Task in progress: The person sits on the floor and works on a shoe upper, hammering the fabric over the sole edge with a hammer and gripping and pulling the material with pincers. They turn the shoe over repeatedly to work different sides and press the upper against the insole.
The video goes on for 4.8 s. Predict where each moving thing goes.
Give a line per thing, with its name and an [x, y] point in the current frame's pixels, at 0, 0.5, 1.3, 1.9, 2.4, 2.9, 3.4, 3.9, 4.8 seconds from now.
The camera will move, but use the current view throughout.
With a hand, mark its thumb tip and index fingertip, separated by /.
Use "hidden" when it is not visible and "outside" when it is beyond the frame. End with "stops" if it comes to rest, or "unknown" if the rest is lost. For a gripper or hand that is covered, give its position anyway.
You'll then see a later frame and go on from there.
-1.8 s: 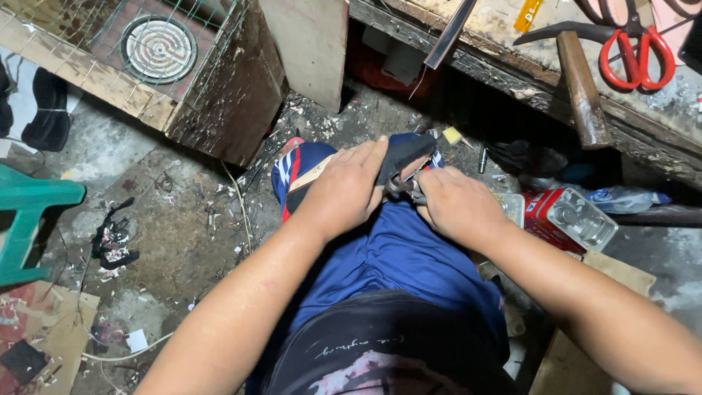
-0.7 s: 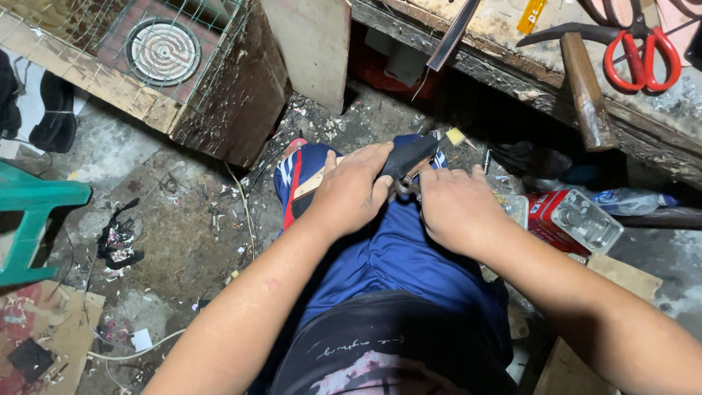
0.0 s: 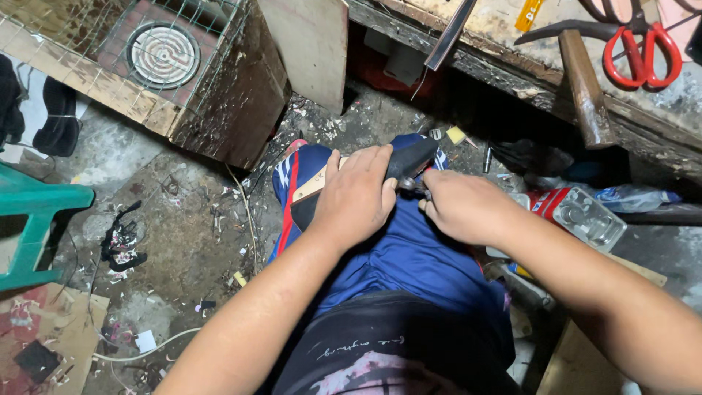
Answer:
black shoe upper on a wooden last: [386, 168] [386, 169] [385, 169] [384, 169] [387, 168] [376, 178] [379, 190] [379, 186] [372, 177]
metal pincers with grey handles: [419, 189] [421, 185] [428, 183] [420, 189] [439, 276] [441, 279] [441, 279] [441, 279] [433, 270]
wooden-handled hammer: [581, 75] [581, 75] [581, 75] [581, 75] [581, 75] [587, 70] [528, 201] [462, 185] [572, 58]
left hand: [392, 186]/[387, 146] [393, 181]/[385, 148] [394, 179]/[384, 150] [397, 174]/[383, 152] [403, 173]/[387, 152] [373, 202]/[371, 152] [381, 207]/[395, 175] [381, 205]/[389, 161] [333, 221]/[338, 178]
right hand: [426, 207]/[434, 192] [420, 205]/[422, 185] [429, 206]/[418, 178] [422, 208]/[438, 185] [454, 266]/[459, 232] [575, 101]/[605, 73] [459, 206]/[463, 201] [443, 207]/[445, 166] [424, 298]/[429, 251]

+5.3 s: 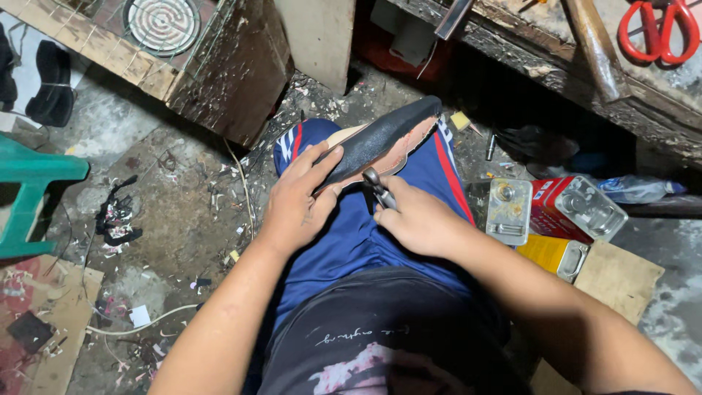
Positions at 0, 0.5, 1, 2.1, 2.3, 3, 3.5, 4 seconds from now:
black shoe upper on a wooden last: [366, 147] [364, 148] [365, 152] [377, 158] [375, 152] [379, 156] [379, 152] [381, 150]
metal pincers with grey handles: [385, 197] [377, 195] [372, 192] [385, 205] [385, 197] [392, 198] [400, 187] [400, 188]
left hand: [334, 190]/[338, 149] [337, 194]/[340, 151] [326, 189]/[330, 145] [360, 188]/[351, 139] [361, 182]/[351, 136] [363, 184]/[352, 138] [368, 179]/[357, 132] [375, 170]/[364, 125]
right hand: [378, 217]/[381, 187] [379, 212]/[391, 196] [372, 204]/[379, 190] [394, 220]/[406, 210] [395, 209]/[404, 199] [404, 210]/[413, 203] [414, 204]/[420, 193] [410, 200]/[420, 190]

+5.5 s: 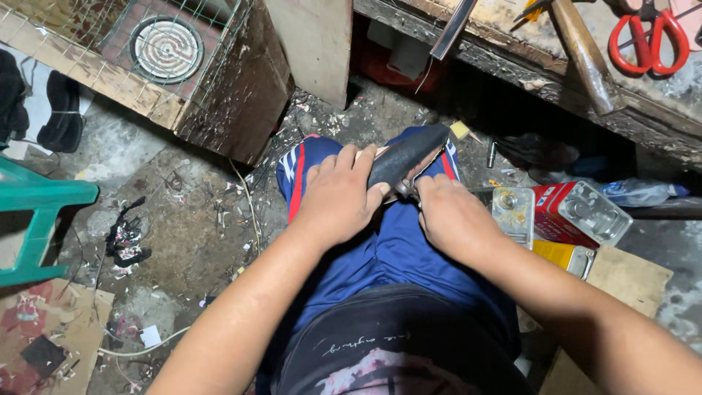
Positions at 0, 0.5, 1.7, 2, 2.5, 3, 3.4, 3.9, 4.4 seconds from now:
black shoe upper on a wooden last: [388, 163] [390, 163] [387, 168] [374, 177] [376, 176] [373, 173] [380, 167] [374, 173] [382, 183]
metal pincers with grey handles: [414, 195] [414, 198] [442, 265] stops
wooden-handled hammer: [581, 46] [581, 46] [575, 44] [577, 85] [446, 192] [431, 188] [393, 200] [433, 186] [494, 198]
left hand: [384, 191]/[370, 147] [389, 190]/[379, 146] [398, 177]/[383, 151] [343, 215]/[330, 172] [348, 192]/[345, 161] [337, 195]/[343, 165] [341, 191]/[347, 163] [337, 193]/[341, 165] [344, 220]/[345, 171]
right hand: [423, 210]/[426, 196] [414, 213]/[423, 200] [553, 73]/[592, 50] [543, 132]/[545, 119] [436, 210]/[451, 192] [422, 213]/[432, 188] [387, 222]/[394, 197] [429, 217]/[439, 209] [477, 223]/[484, 194]

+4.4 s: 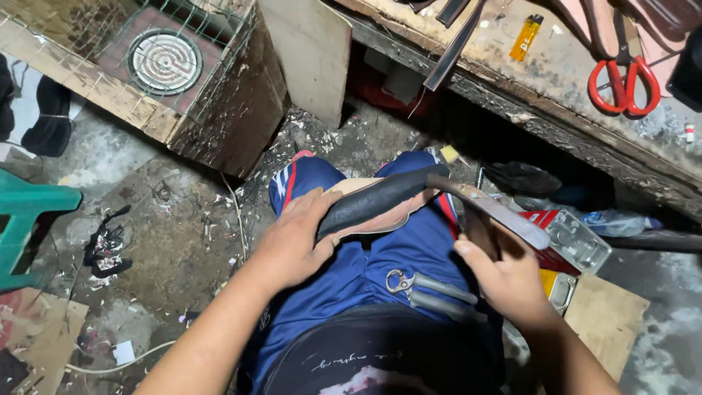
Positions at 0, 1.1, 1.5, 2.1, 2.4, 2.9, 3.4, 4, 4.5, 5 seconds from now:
wooden-handled hammer: [480, 225] [447, 199] [461, 212] [469, 224] [487, 216] [553, 78] stops
left hand: [333, 239]/[337, 191] [334, 254]/[341, 202] [332, 258]/[352, 206] [328, 257]/[352, 205] [331, 255]/[357, 211] [329, 242]/[329, 195] [330, 247]/[333, 200] [355, 232]/[349, 203] [352, 233]/[357, 197] [354, 234]/[357, 203]
right hand: [464, 247]/[471, 219] [457, 229]/[460, 180] [456, 250]/[454, 216] [468, 253]/[474, 227] [484, 255]/[487, 213] [551, 106]/[568, 62] [481, 121]/[485, 108] [395, 211]/[398, 169] stops

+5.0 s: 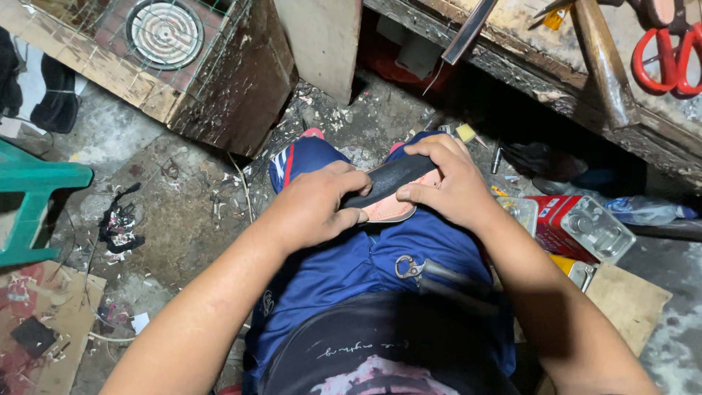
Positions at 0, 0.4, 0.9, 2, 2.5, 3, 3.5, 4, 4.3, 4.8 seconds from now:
black shoe upper on a wooden last: [382, 191] [381, 194] [382, 196] [371, 237] [377, 241] [375, 240] [375, 236] stops
left hand: [362, 221]/[365, 189] [354, 205]/[350, 188] [373, 192]/[352, 183] [342, 259]/[335, 203] [361, 277]/[347, 213] [365, 278]/[347, 210] [364, 274]/[349, 206] [364, 273]/[348, 206] [358, 272]/[345, 206] [358, 269]/[346, 207]
right hand: [403, 197]/[410, 154] [403, 202]/[412, 158] [403, 206]/[414, 160] [421, 235]/[426, 187] [407, 242]/[417, 242] [415, 241]/[422, 242] [417, 235]/[424, 237] [415, 234]/[420, 235] [445, 197]/[446, 197] [408, 243]/[421, 243]

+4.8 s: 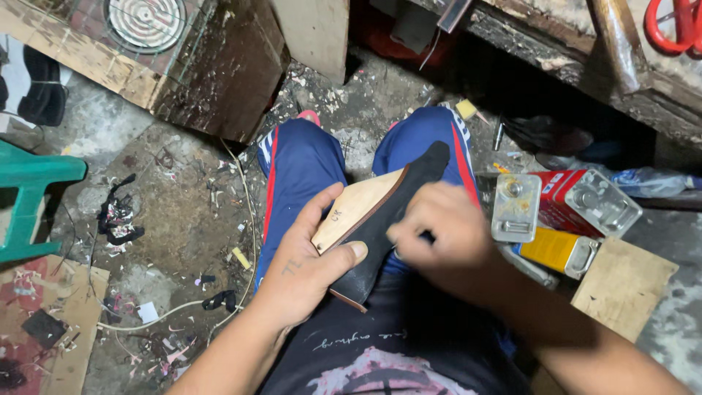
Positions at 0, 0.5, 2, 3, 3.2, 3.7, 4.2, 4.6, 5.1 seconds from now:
black shoe upper on a wooden last: [373, 216] [373, 219] [370, 217] [380, 221] [377, 218] [400, 178] [335, 161] [338, 186] [355, 162]
metal pincers with grey handles: [415, 254] [415, 254] [415, 254] [415, 254] [415, 254] [415, 254] [415, 254] [438, 263] [373, 214]
left hand: [356, 253]/[343, 190] [361, 253]/[347, 190] [356, 251]/[344, 189] [368, 252]/[361, 184] [367, 240]/[364, 180] [354, 243]/[351, 155] [323, 159]/[322, 127] [289, 200]/[269, 166] [337, 188]/[320, 155]
right hand: [407, 224]/[421, 224] [410, 214]/[425, 217] [409, 211]/[425, 214] [389, 276]/[375, 206] [403, 193]/[391, 142] [490, 155]/[445, 149] [392, 170]/[382, 129] [431, 288]/[444, 244] [368, 235]/[355, 218]

